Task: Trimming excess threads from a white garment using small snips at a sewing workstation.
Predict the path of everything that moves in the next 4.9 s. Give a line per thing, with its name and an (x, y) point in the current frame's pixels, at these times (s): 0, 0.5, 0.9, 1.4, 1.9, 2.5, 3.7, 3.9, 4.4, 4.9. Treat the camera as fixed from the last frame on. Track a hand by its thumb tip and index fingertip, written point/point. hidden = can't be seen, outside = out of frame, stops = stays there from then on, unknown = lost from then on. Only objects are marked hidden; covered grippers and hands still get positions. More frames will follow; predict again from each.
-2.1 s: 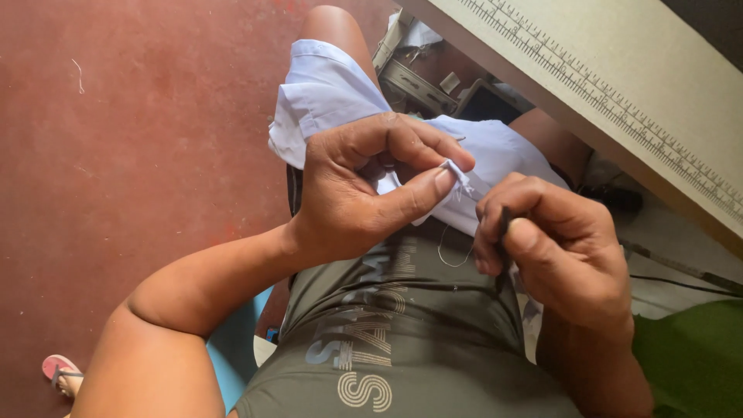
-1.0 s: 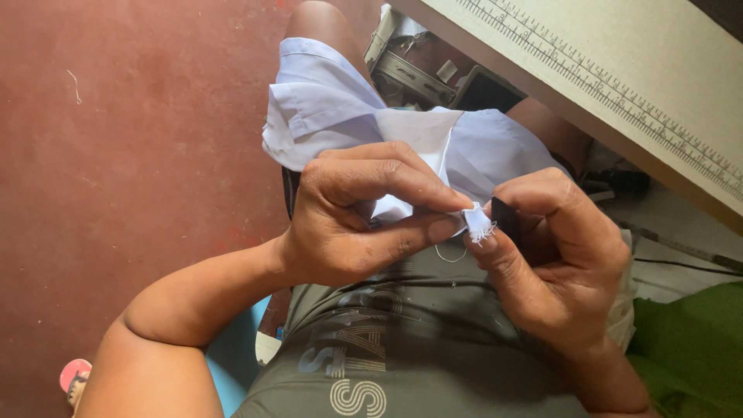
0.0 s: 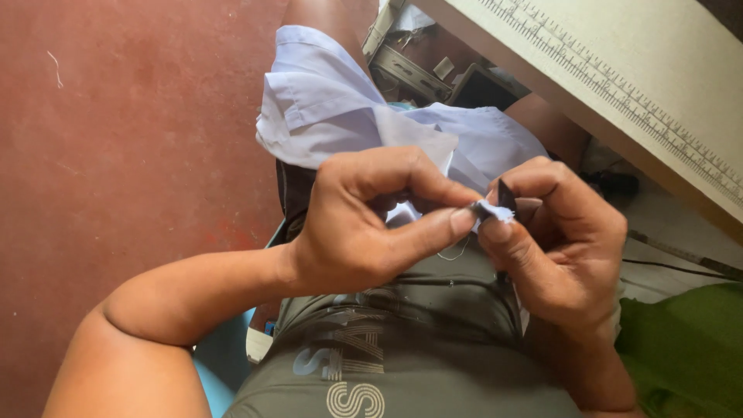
white shirt: (401, 130) (382, 130) (379, 127) (371, 121) (380, 122) (388, 123) (406, 139) (405, 138) (409, 136) (411, 136)
black tailor's scissors: (502, 215) (502, 214) (501, 208) (551, 196) (559, 194) (522, 226) (538, 250) (539, 255) (545, 254) (540, 244)
left hand: (470, 215)/(469, 206) (473, 206)/(477, 191) (469, 199)/(481, 185) (444, 151)/(474, 166) (452, 198)/(460, 178) (451, 188)/(450, 190) (439, 211)/(438, 220) (449, 213)/(447, 215) (451, 211)/(450, 213) (460, 213)/(451, 213)
right hand: (490, 217)/(495, 210) (494, 205)/(501, 200) (499, 201)/(512, 193) (507, 172)/(507, 171) (520, 177)/(515, 182) (468, 200)/(477, 186) (453, 209)/(466, 211) (471, 207)/(473, 206) (462, 199)/(471, 201) (481, 203)/(489, 216)

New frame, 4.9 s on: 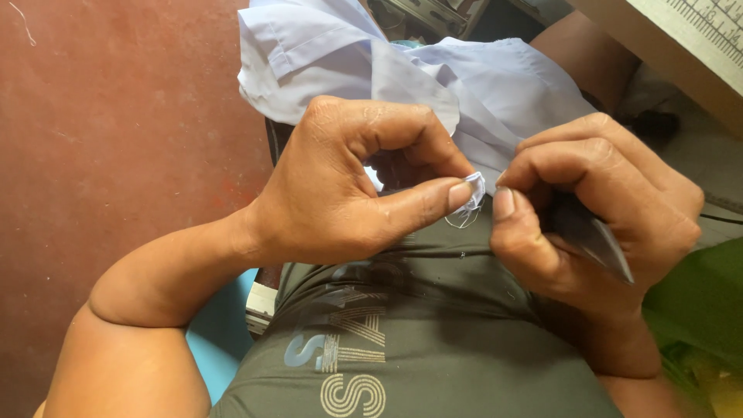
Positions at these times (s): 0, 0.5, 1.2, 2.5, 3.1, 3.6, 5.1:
white shirt: (409, 85) (417, 87) (426, 85) (437, 107) (432, 99) (429, 98) (425, 105)
black tailor's scissors: (580, 226) (575, 228) (598, 255) (551, 275) (580, 264) (567, 241) (546, 225)
left hand: (475, 188)/(464, 188) (466, 189)/(462, 197) (498, 233)/(501, 222) (489, 247)/(434, 283) (490, 238)/(530, 226) (498, 206)/(496, 204) (458, 167)/(423, 199)
right hand: (503, 173)/(513, 188) (484, 178)/(492, 191) (513, 239)/(516, 203) (495, 283)/(504, 283) (528, 240)/(541, 232) (522, 217)/(520, 210) (495, 197)/(494, 207)

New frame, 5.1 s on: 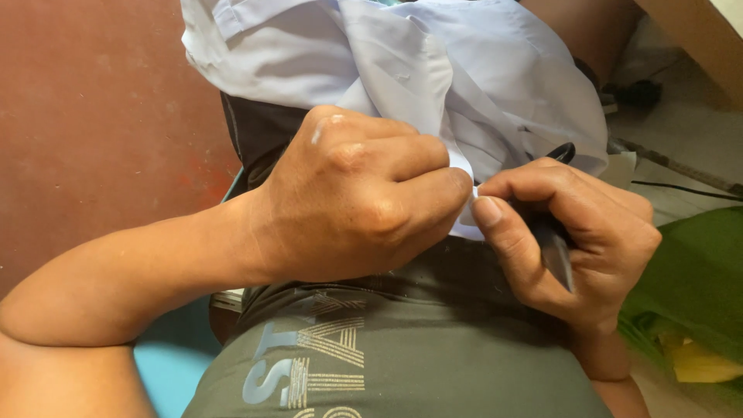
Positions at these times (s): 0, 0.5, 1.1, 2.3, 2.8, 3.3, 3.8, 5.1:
white shirt: (406, 84) (394, 71) (407, 63) (417, 55) (445, 35) (441, 1) (446, 7) (403, 18)
black tailor's scissors: (548, 230) (584, 228) (594, 230) (581, 235) (589, 171) (586, 195) (561, 156) (543, 147)
left hand: (447, 164)/(405, 203) (480, 196)/(489, 167) (476, 180)/(451, 185) (498, 172)/(485, 175) (492, 165)/(446, 174) (485, 125)/(488, 121) (520, 148)/(530, 122) (509, 137)/(528, 97)
right hand: (489, 195)/(487, 207) (521, 184)/(522, 182) (527, 184)/(519, 157) (516, 169)/(510, 175) (510, 181)/(607, 125) (615, 200)/(590, 149) (533, 161)/(562, 148) (559, 133)/(559, 119)

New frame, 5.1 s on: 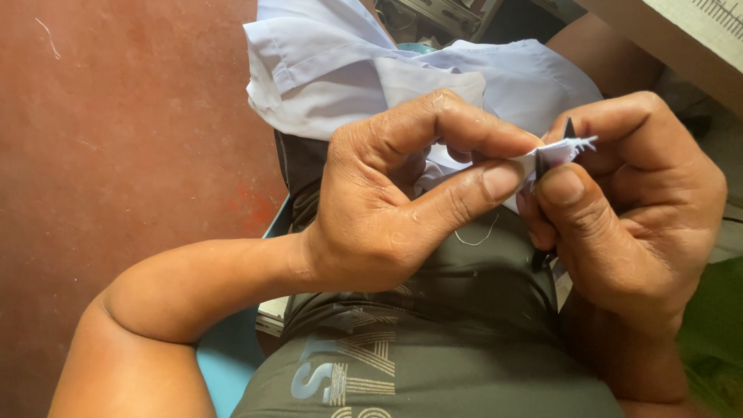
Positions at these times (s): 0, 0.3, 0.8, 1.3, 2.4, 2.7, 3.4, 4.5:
white shirt: (427, 84) (429, 83) (436, 85) (421, 96) (443, 105) (438, 93) (461, 97) (471, 108)
black tailor's scissors: (548, 180) (549, 181) (549, 181) (554, 200) (617, 223) (611, 200) (614, 215) (622, 255)
left hand: (512, 174)/(527, 143) (516, 171)/(532, 147) (514, 176)/(528, 156) (514, 184)/(533, 166) (527, 193)/(531, 191) (518, 163)/(521, 163) (506, 177)/(504, 161) (511, 209)/(513, 206)
right hand: (558, 169)/(563, 156) (554, 168)/(557, 163) (552, 170)/(562, 164) (560, 186)/(566, 181) (555, 181)/(556, 190) (547, 197)/(569, 135) (519, 181)/(554, 170) (529, 198)/(538, 199)

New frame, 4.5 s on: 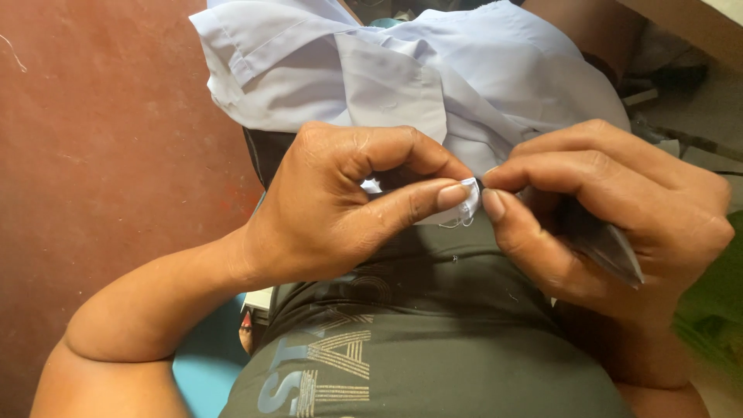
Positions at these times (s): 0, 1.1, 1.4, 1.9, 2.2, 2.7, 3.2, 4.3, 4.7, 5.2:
white shirt: (412, 84) (393, 73) (396, 74) (395, 71) (393, 70) (405, 63) (408, 63) (410, 63) (413, 67) (506, 114)
black tailor's scissors: (586, 232) (548, 186) (531, 186) (523, 185) (519, 188) (530, 186) (523, 190) (516, 188) (518, 191) (573, 234)
left hand: (464, 192)/(468, 188) (442, 166)/(441, 134) (446, 171)/(442, 139) (441, 168)/(440, 141) (433, 166)/(428, 145) (438, 161)/(435, 141) (437, 165)/(441, 144) (441, 166)/(433, 156) (435, 169)/(441, 156) (468, 186)/(472, 178)
right hand: (487, 178)/(496, 178) (502, 178)/(499, 145) (487, 172)/(480, 140) (481, 175)/(469, 145) (479, 172)/(473, 142) (491, 176)/(481, 142) (480, 179)/(472, 142) (482, 177)/(480, 143) (483, 179)/(481, 145) (489, 188)/(484, 149)

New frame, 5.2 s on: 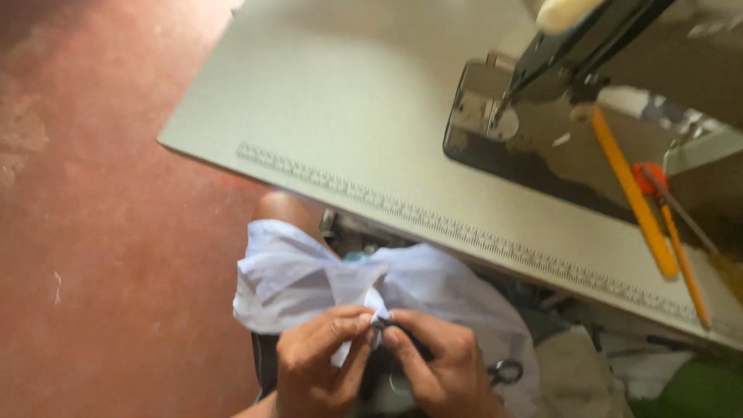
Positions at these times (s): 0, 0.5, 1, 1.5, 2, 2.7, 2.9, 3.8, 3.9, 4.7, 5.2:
white shirt: (377, 300) (355, 307) (344, 312) (353, 316) (379, 301) (397, 308) (424, 305) (403, 311) (403, 313) (385, 315) (347, 307)
black tailor's scissors: (430, 354) (425, 344) (455, 334) (524, 295) (531, 228) (526, 213) stops
left hand: (370, 330)/(370, 325) (369, 332)/(367, 333) (380, 352)/(380, 349) (377, 331)/(376, 333) (360, 320)/(364, 316) (367, 323)/(371, 317) (374, 328)/(374, 318) (372, 332)/(371, 323) (374, 335)/(375, 329) (378, 332)/(380, 324) (377, 320)/(381, 312)
right hand: (389, 337)/(386, 320) (389, 330)/(383, 325) (417, 322)/(403, 331) (485, 272)/(474, 251) (455, 202)/(466, 209) (431, 270)/(429, 270) (405, 322)/(403, 319) (394, 330)/(397, 335) (396, 329)/(403, 340) (386, 337)/(391, 337) (392, 317)/(396, 322)

